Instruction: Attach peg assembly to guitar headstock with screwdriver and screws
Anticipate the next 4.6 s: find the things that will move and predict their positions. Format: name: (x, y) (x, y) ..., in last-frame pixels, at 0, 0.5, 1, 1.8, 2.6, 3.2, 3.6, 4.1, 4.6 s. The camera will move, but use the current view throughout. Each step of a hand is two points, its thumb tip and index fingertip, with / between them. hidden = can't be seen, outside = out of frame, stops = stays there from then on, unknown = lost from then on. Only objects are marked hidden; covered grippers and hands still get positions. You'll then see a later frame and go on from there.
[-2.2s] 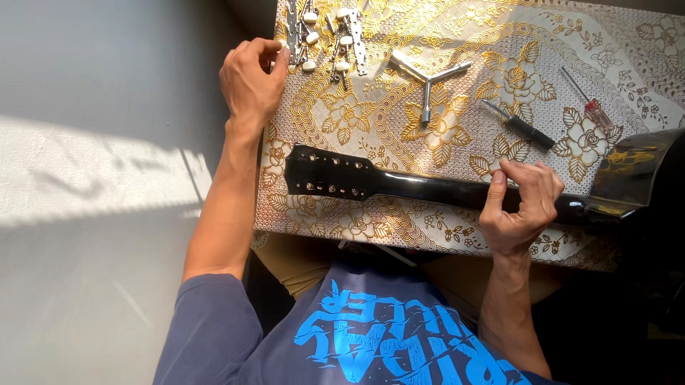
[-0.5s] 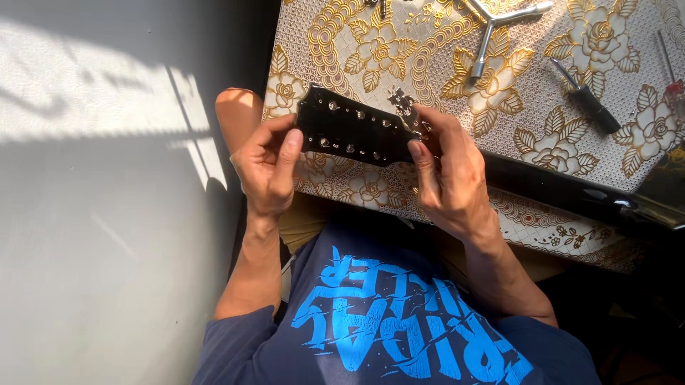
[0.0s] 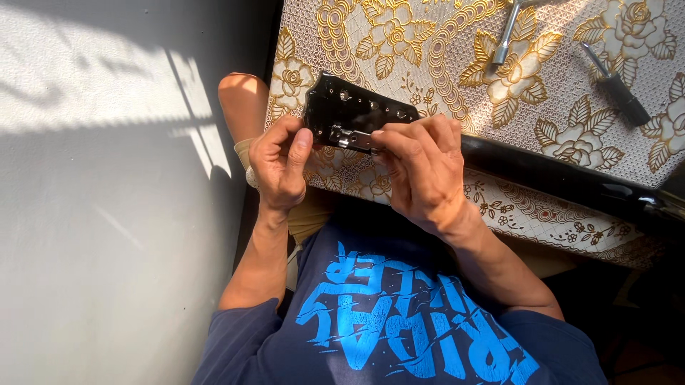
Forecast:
black guitar: (498, 160) (488, 158) (483, 154) (515, 158) (517, 160) (512, 154) stops
metal tuner mounting plate: (362, 141) (348, 137) (344, 137) (360, 136) stops
right hand: (375, 153)/(371, 131) (358, 147)/(360, 128) (357, 148)/(354, 130) (400, 155)/(407, 137) (406, 145)/(408, 141) (404, 141)/(401, 142) (404, 141)/(401, 142) (405, 139)/(401, 143) (410, 137)/(405, 141)

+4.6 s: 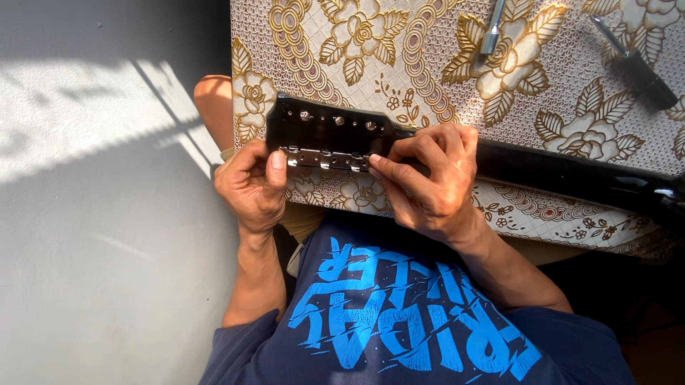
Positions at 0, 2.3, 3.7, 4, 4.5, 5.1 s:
black guitar: (501, 164) (502, 191) (521, 193) stops
metal tuner mounting plate: (325, 159) (322, 166) (329, 185) stops
left hand: (275, 154)/(279, 168) (274, 162)/(279, 172) (263, 187)/(266, 193) (265, 185)/(268, 191) (266, 182)/(270, 186) (268, 182)/(272, 186)
right hand: (377, 162)/(372, 166) outside (331, 190)/(333, 177) (330, 184)/(334, 167) (327, 187)/(330, 168) (333, 189)/(336, 167)

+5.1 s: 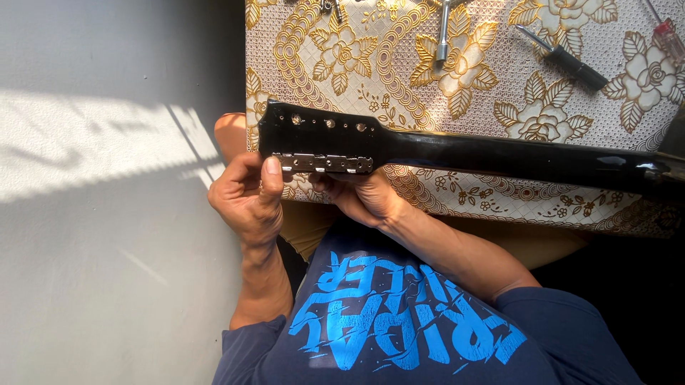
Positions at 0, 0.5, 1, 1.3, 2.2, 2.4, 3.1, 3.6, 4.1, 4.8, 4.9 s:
black guitar: (478, 154) (480, 152) (479, 152) (476, 152) (472, 151) (470, 150) stops
right hand: (324, 170)/(325, 151) (372, 160)/(337, 147) (356, 157)/(336, 158) (354, 158)/(336, 154) (351, 159)/(337, 160) (352, 159)/(336, 161) (352, 159)/(335, 152) (351, 158)/(335, 159) (352, 157)/(334, 150) (349, 172)/(332, 146) (344, 180)/(329, 149)

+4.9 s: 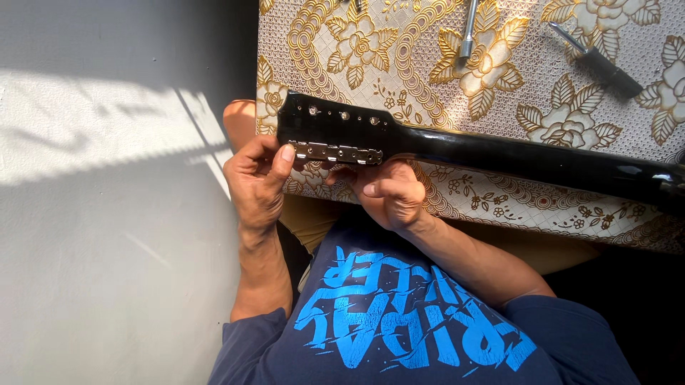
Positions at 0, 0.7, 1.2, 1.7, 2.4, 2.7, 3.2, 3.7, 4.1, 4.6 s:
black guitar: (487, 153) (489, 165) (495, 160) (487, 155) (492, 152) (497, 155) (498, 161) stops
metal tuner mounting plate: (334, 153) (337, 167) (336, 159) (334, 156) (336, 155) (334, 160) (334, 166) stops
small metal tuner post: hidden hidden (382, 196) (383, 192) (368, 203) (349, 193) hidden hidden hidden hidden
left hand: (285, 149)/(288, 156) (286, 163)/(285, 171) (289, 153)/(292, 160) (294, 150)/(294, 160) (291, 148)/(292, 156) (285, 154)/(285, 161) (282, 163)/(281, 168) stops
right hand: (357, 181)/(343, 148) (336, 178)/(325, 176) (387, 199)/(383, 189) (385, 192)/(381, 185) (372, 200)/(368, 196) (359, 194)/(351, 187) (340, 167)/(341, 155) stops

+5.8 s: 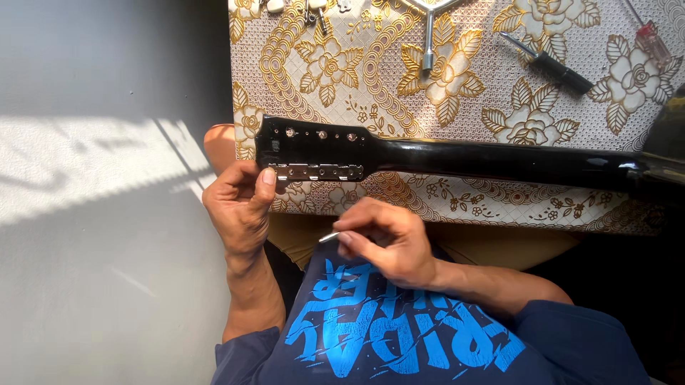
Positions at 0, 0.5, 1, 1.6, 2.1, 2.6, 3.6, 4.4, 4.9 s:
black guitar: (471, 159) (523, 172) (528, 175) (470, 184) stops
metal tuner mounting plate: (315, 172) (319, 160) (318, 160) (322, 159) (387, 179) stops
small metal tuner post: (329, 237) (396, 92) stops
red-handled screwdriver: (645, 33) (645, 33) outside hidden hidden hidden (370, 240) (365, 236) (365, 234)
left hand: (269, 170)/(270, 179) (275, 159)/(275, 174) (274, 161)/(276, 173) (270, 163)/(278, 172) (219, 175)/(242, 170) (237, 197)/(241, 195) (347, 220)/(350, 218) stops
right hand: (341, 237)/(336, 227) (415, 85)/(412, 105) (639, 13)/outside outside outside (259, 49)/(286, 40) (398, 233)/(364, 222) (388, 229)/(358, 219) (386, 227)/(360, 217)

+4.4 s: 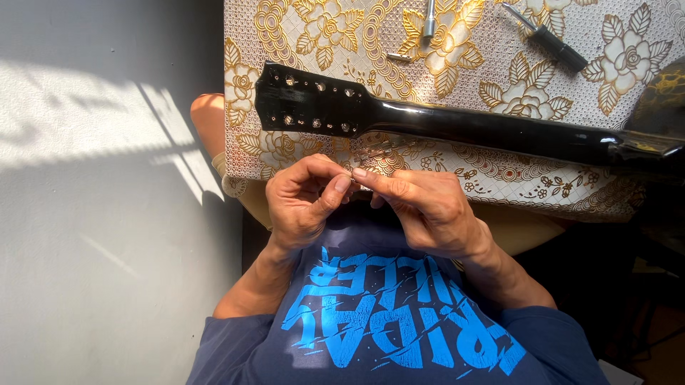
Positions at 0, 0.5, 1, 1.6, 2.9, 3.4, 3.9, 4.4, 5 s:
metal tuner mounting plate: (385, 153) (385, 153) (371, 154) (338, 146) hidden hidden hidden (281, 118) (378, 153)
red-handled screwdriver: (366, 188) (365, 188) (396, 176) (433, 161) hidden hidden hidden hidden (307, 109)
left hand: (347, 179)/(346, 180) (349, 179)/(345, 178) (362, 159)/(352, 146) (312, 157)/(306, 138) (280, 122)/(264, 102) (271, 122)/(266, 102) (269, 122)/(261, 104) (266, 129)/(254, 104) (280, 125)/(268, 115)
right hand: (386, 190)/(358, 176) (385, 189)/(359, 175) (412, 159)/(395, 140) (429, 155)/(412, 137) (302, 113)/(299, 112) (287, 113)/(315, 124) (276, 102)/(293, 116) (283, 101)/(306, 97) (349, 92)/(358, 93)

